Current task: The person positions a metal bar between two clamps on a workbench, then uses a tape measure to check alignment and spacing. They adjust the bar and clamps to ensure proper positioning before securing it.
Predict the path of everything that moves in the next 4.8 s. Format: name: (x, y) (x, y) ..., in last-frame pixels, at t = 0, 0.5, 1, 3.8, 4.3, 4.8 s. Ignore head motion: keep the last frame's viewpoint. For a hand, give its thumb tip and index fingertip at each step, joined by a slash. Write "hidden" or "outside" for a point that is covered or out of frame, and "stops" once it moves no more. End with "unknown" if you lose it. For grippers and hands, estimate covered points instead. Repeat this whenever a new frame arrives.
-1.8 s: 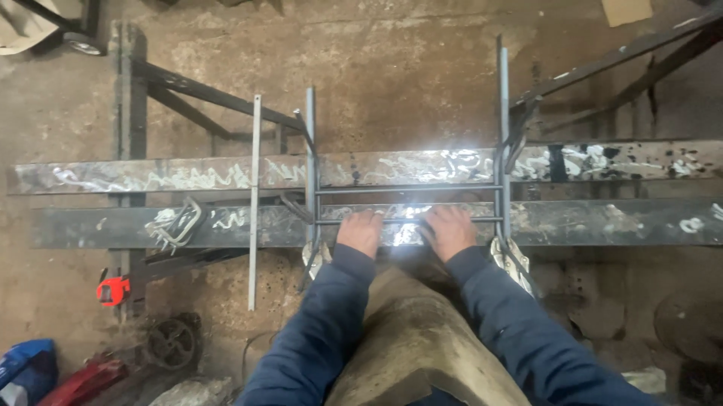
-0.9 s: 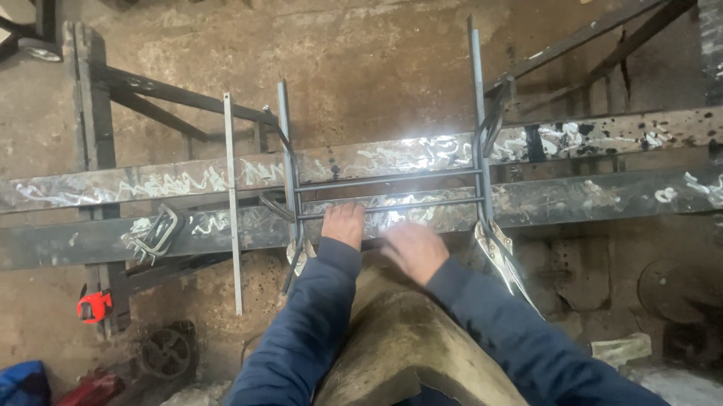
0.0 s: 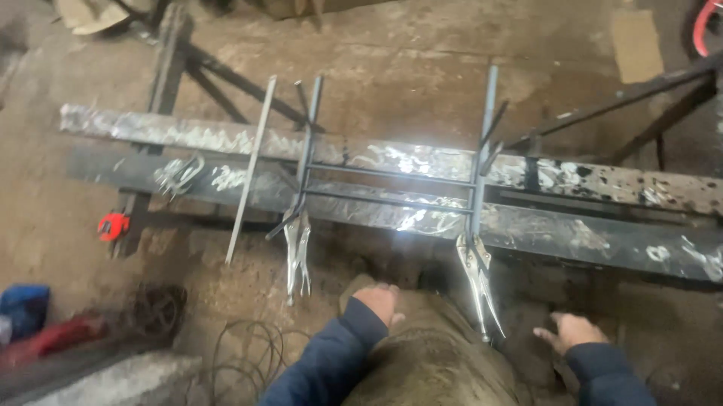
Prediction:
left hand: (400, 314)/(389, 294) (391, 337)/(378, 316) (398, 347)/(381, 328) unknown
right hand: (534, 332)/(552, 323) (539, 380)/(549, 374) (540, 323)/(552, 309) unknown

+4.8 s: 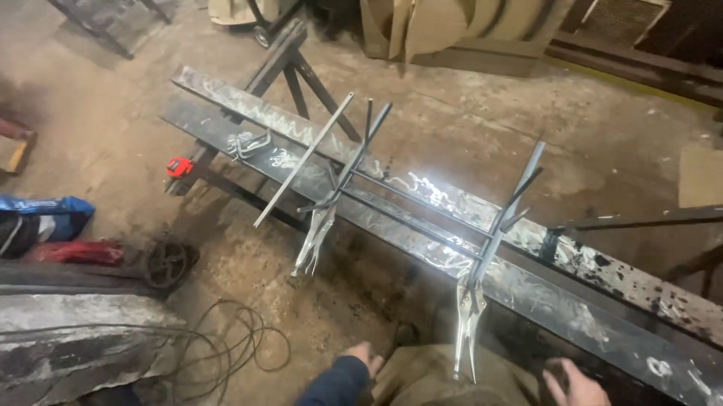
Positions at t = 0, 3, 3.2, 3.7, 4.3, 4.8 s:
red tape measure: (179, 167) (179, 167) (241, 189) (244, 194) (244, 179) (242, 163)
left hand: (386, 365)/(373, 356) (238, 167)/(222, 154) (252, 193)/(232, 172) (252, 204)/(234, 187) (256, 198)/(234, 178) (273, 190)/(260, 175)
right hand: (555, 388)/(563, 374) (543, 265)/(547, 252) (512, 274)/(518, 262) (470, 306)/(476, 298) (462, 306)/(471, 296) (470, 304)/(477, 292)

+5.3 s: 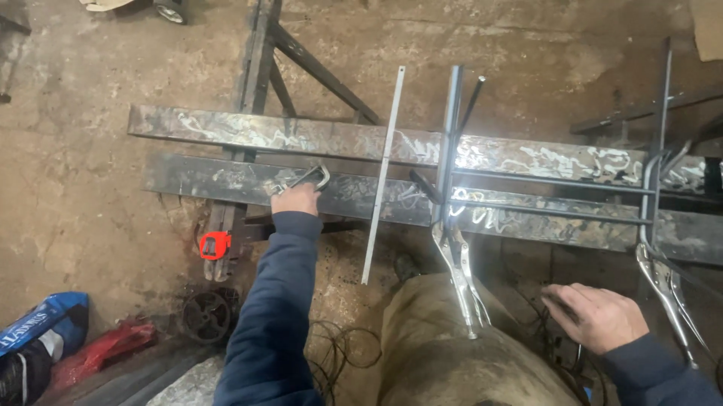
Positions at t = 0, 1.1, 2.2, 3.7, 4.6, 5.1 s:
long flat metal bar: (383, 175) (383, 175) (383, 175) (383, 175) (397, 169) (459, 146)
metal C-clamp: (306, 183) (434, 339) (412, 360) (330, 323) (314, 318) (317, 327)
left hand: (321, 194)/(315, 190) (424, 331)/(426, 324) (374, 351)/(401, 360) (295, 297)/(329, 318) (279, 290)/(307, 314) (329, 313)/(327, 297)
right hand: (544, 305)/(547, 288) (425, 375)/(411, 353) (424, 358)/(422, 344) (351, 342)/(354, 312) (380, 241)/(406, 220) (381, 269)/(380, 251)

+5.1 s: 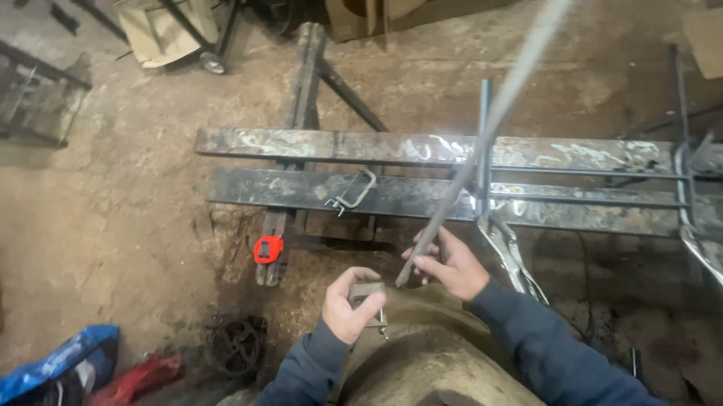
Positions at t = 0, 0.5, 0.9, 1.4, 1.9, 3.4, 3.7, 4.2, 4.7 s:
long flat metal bar: (483, 138) (657, 285) (681, 280) (679, 269) (666, 262) outside outside outside (667, 266)
metal C-clamp: (371, 302) (441, 293) (444, 286) (470, 271) (455, 273) (558, 263) (562, 265) (506, 247) (446, 256)
left hand: (379, 294)/(374, 282) (461, 302)/(458, 279) (454, 265)/(452, 259) (469, 251)/(473, 247) (476, 267)/(471, 256) (583, 249)/(570, 242) (590, 253)/(576, 243) (508, 240)/(507, 234) (438, 232)/(438, 233)
right hand: (421, 258)/(418, 243) (526, 298)/(520, 278) (575, 271)/(561, 267) (576, 270)/(564, 263) (578, 269)/(564, 260) (543, 279)/(541, 256) (548, 284)/(549, 258) (699, 264)/(662, 253) (616, 265)/(604, 259)

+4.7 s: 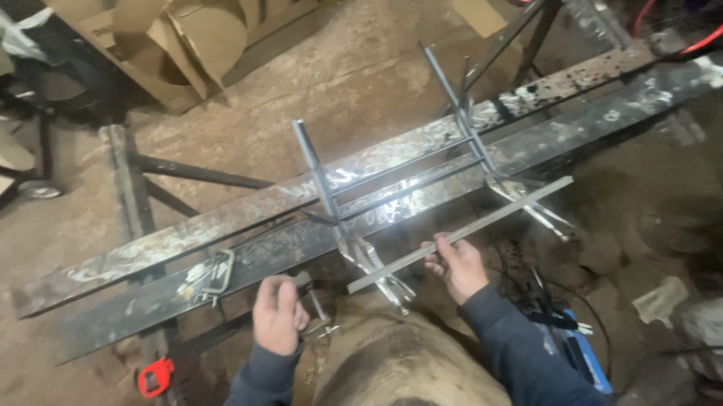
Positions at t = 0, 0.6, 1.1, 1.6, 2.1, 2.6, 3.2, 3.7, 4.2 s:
long flat metal bar: (463, 232) (479, 226) (480, 227) (482, 186) (437, 169) (448, 166) (462, 180) (466, 226) (480, 220)
metal C-clamp: (310, 300) (360, 294) (359, 293) (338, 287) (374, 271) (376, 268) (374, 270) (329, 301) (351, 285)
left hand: (291, 283)/(295, 281) (341, 274)/(346, 277) (342, 274)/(348, 273) (319, 267)/(328, 265) (360, 271)/(359, 260) (363, 271)/(361, 259) (361, 272)/(359, 261) (314, 280)/(319, 277) (341, 271)/(342, 266)
right hand: (447, 240)/(440, 238) (446, 239)/(441, 237) (445, 240)/(440, 238) (428, 261)/(427, 254) (378, 283)/(371, 262) (382, 287)/(375, 260) (390, 295)/(385, 259) (430, 246)/(424, 240) (432, 240)/(428, 233)

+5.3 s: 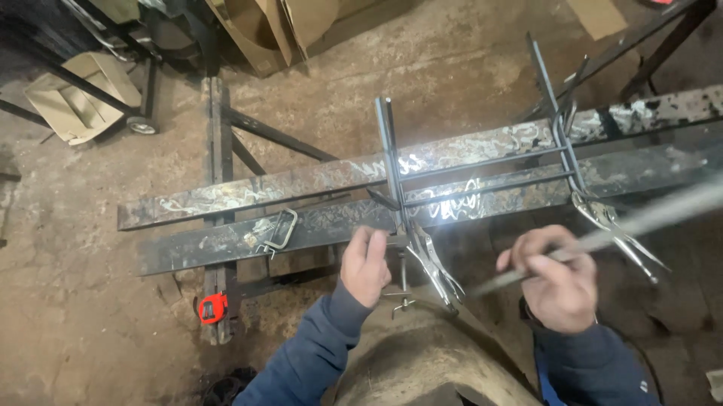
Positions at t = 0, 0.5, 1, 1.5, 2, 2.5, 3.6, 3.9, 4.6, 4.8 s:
long flat metal bar: (604, 237) (493, 162) (513, 168) (513, 177) (581, 225) (542, 245) (553, 241) (555, 243) (602, 217) (437, 220)
metal C-clamp: (396, 263) (447, 241) (451, 241) (452, 250) (363, 252) (366, 269) (407, 264) (409, 262) (400, 252) (426, 254)
left hand: (383, 235)/(391, 240) (429, 220)/(434, 222) (437, 223)/(439, 223) (440, 228)/(440, 232) (369, 250)/(363, 241) (364, 259)/(364, 254) (398, 248)/(400, 244) (400, 248)/(401, 245) (393, 242)/(393, 232) (410, 239)/(412, 232)
right hand: (543, 260)/(544, 258) (454, 260)/(449, 251) (457, 268)/(448, 252) (457, 276)/(447, 250) (562, 231)/(544, 234) (525, 245)/(514, 245) (523, 240)/(515, 240) (523, 242)/(513, 242) (537, 249)/(532, 250) (445, 279)/(436, 261)

